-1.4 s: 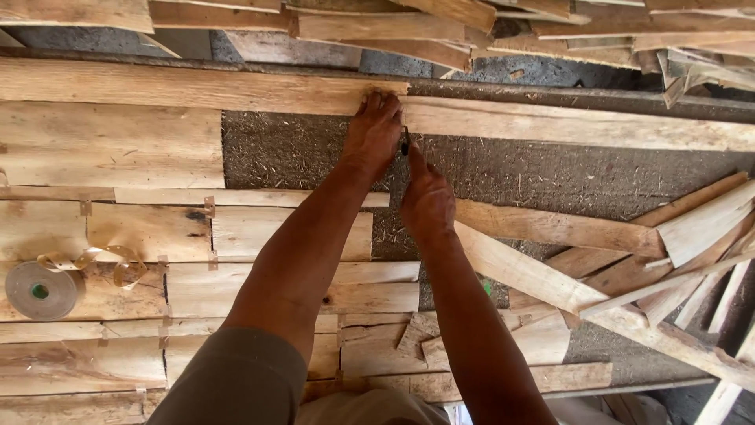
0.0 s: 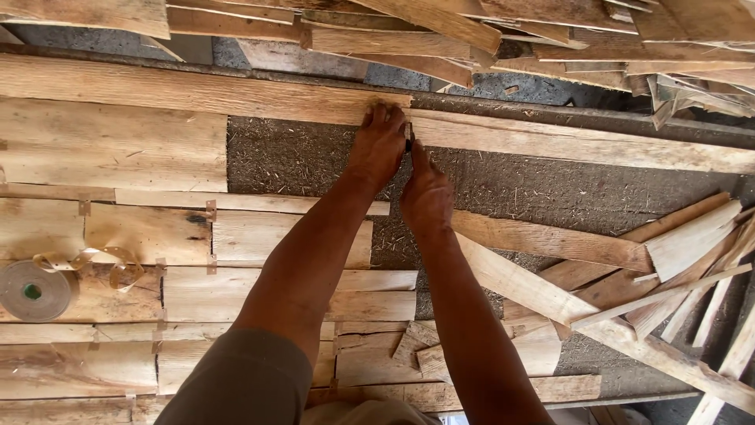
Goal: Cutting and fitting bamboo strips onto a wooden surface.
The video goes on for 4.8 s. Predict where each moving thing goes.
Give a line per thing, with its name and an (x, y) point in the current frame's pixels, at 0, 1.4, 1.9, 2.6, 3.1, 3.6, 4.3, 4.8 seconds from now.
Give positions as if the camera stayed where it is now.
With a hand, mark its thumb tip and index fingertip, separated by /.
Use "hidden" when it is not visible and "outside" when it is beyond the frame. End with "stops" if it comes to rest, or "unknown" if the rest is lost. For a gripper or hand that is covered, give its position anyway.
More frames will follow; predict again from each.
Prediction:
red utility knife: (409, 144) (414, 135) (412, 133) (411, 147) (409, 162) (429, 135) stops
right hand: (421, 179)/(417, 140) (418, 154)/(421, 126) (422, 154)/(421, 122) (419, 169)/(414, 138) (418, 177)/(413, 156) (436, 149)/(436, 124) (430, 147)/(424, 126) (431, 153)/(429, 126)

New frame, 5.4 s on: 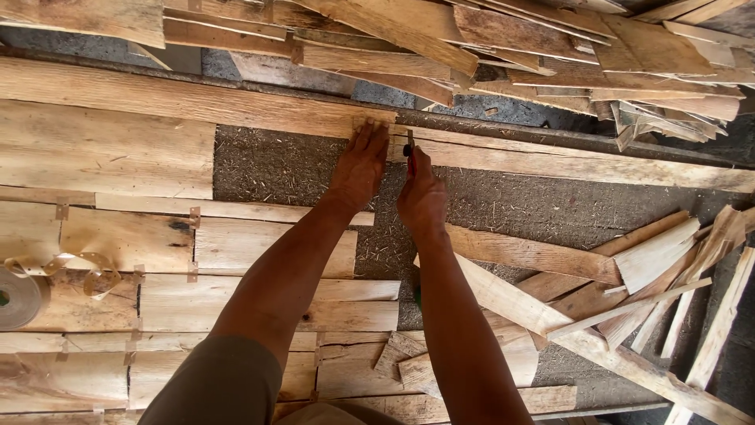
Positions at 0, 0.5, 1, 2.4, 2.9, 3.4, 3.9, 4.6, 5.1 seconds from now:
red utility knife: (410, 157) (398, 155) (397, 157) (399, 154) (396, 159) (399, 186) (407, 159) (402, 156) (402, 167)
right hand: (416, 177)/(418, 150) (395, 168)/(405, 145) (403, 179)/(405, 149) (402, 170)/(405, 143) (405, 176)/(404, 151) (409, 201)/(404, 177) (409, 179)/(414, 150) (408, 172)/(411, 145) (407, 179)/(402, 162)

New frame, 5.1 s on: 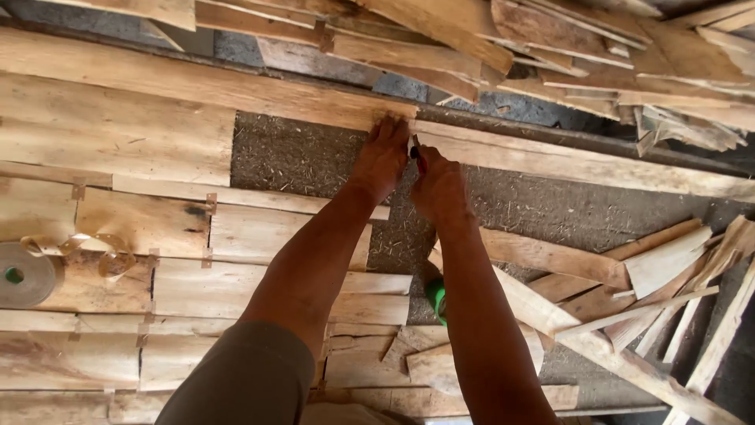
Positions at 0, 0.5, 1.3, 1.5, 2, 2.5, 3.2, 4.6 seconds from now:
red utility knife: (418, 157) (411, 221) (398, 237) stops
small split veneer offcut: hidden hidden hidden hidden (393, 159) (395, 157) (329, 165) (329, 165)
left hand: (397, 155)/(403, 122) (393, 146)/(401, 124) (372, 133)/(362, 117) (371, 127)/(364, 128) (395, 149)/(391, 151) (395, 154)/(395, 153) (385, 167)/(386, 165) (406, 136)/(398, 121)
right hand: (422, 169)/(417, 152) (413, 229)/(414, 215) (446, 161)/(444, 115) (453, 154)/(443, 116) (446, 175)/(434, 134) (438, 177)/(421, 153) (452, 160)/(463, 136) (537, 158)/(549, 164)

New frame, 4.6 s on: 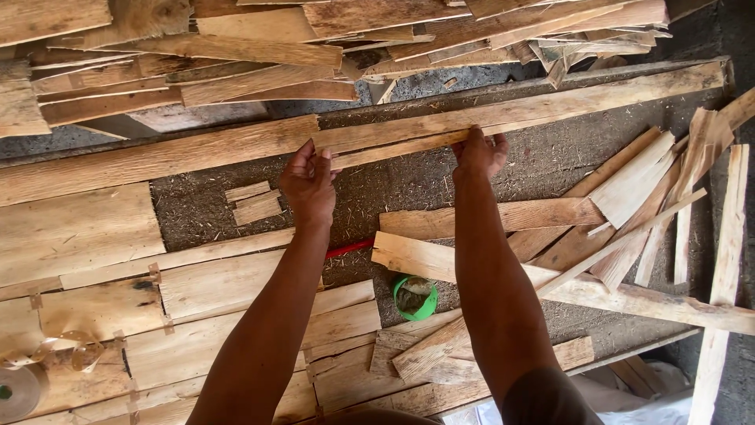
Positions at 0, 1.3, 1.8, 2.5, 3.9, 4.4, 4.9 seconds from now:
long pale veneer strip: (519, 113) (509, 106) (510, 106) (516, 104) (496, 107) (490, 108) (487, 106)
left hand: (327, 152)/(316, 139) (309, 156)/(306, 120) (301, 154)/(309, 125) (337, 150)/(319, 124) (330, 152)/(312, 124) stops
right hand: (476, 128)/(494, 129) (443, 117)/(435, 121) (443, 117)/(438, 123) (442, 116)/(434, 126) (419, 131)/(434, 113) (430, 128)/(427, 105) (423, 124)/(418, 107)

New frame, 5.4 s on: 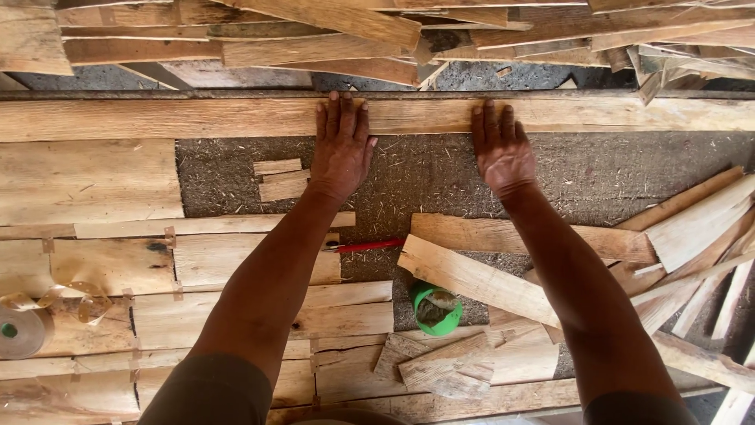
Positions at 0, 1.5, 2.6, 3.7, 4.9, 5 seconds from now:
long pale veneer strip: (559, 114) (566, 113) (579, 112) (611, 117) (531, 142) (531, 142)
short wide veneer scrap: (444, 360) (444, 360) (444, 360) (444, 360) (381, 345) (379, 347)
left hand: (375, 137)/(363, 102) (371, 146)/(364, 116) (371, 135)/(375, 103) (362, 142)/(367, 92) (198, 339)/(195, 347) (190, 335)/(187, 341)
right hand: (480, 120)/(479, 103) (482, 121)/(469, 100) (487, 124)/(466, 98) (502, 329)/(510, 311) (378, 352)/(372, 333) (379, 354)/(371, 335)

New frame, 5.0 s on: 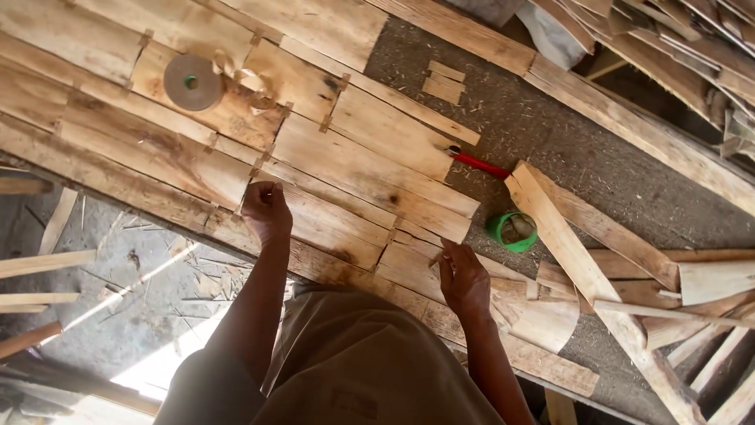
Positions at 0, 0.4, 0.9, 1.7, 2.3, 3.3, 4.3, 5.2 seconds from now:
red utility knife: (479, 164) (479, 164) (479, 164) (479, 164) (479, 164) (385, 178) (308, 195) (310, 199)
brown tape roll with curled strip: (192, 83) (192, 83) (192, 83) (199, 70) (193, 79) (172, 95) (159, 95) (151, 87)
short wide veneer scrap: (439, 257) (435, 260) (439, 251) (485, 279) (468, 290) stops
left hand: (279, 184)/(275, 187) (253, 134)/(253, 130) (252, 121)/(257, 93) (267, 130)/(259, 143) (294, 175)/(290, 168) (302, 185)/(296, 179) (286, 197)/(293, 172) (286, 192)/(287, 157)
right hand: (443, 258)/(444, 240) (439, 267)/(442, 250) (443, 265)/(447, 250) (496, 278)/(500, 264) (465, 192)/(466, 177) (397, 192)/(391, 174) (324, 202)/(320, 189) (329, 210)/(330, 199)

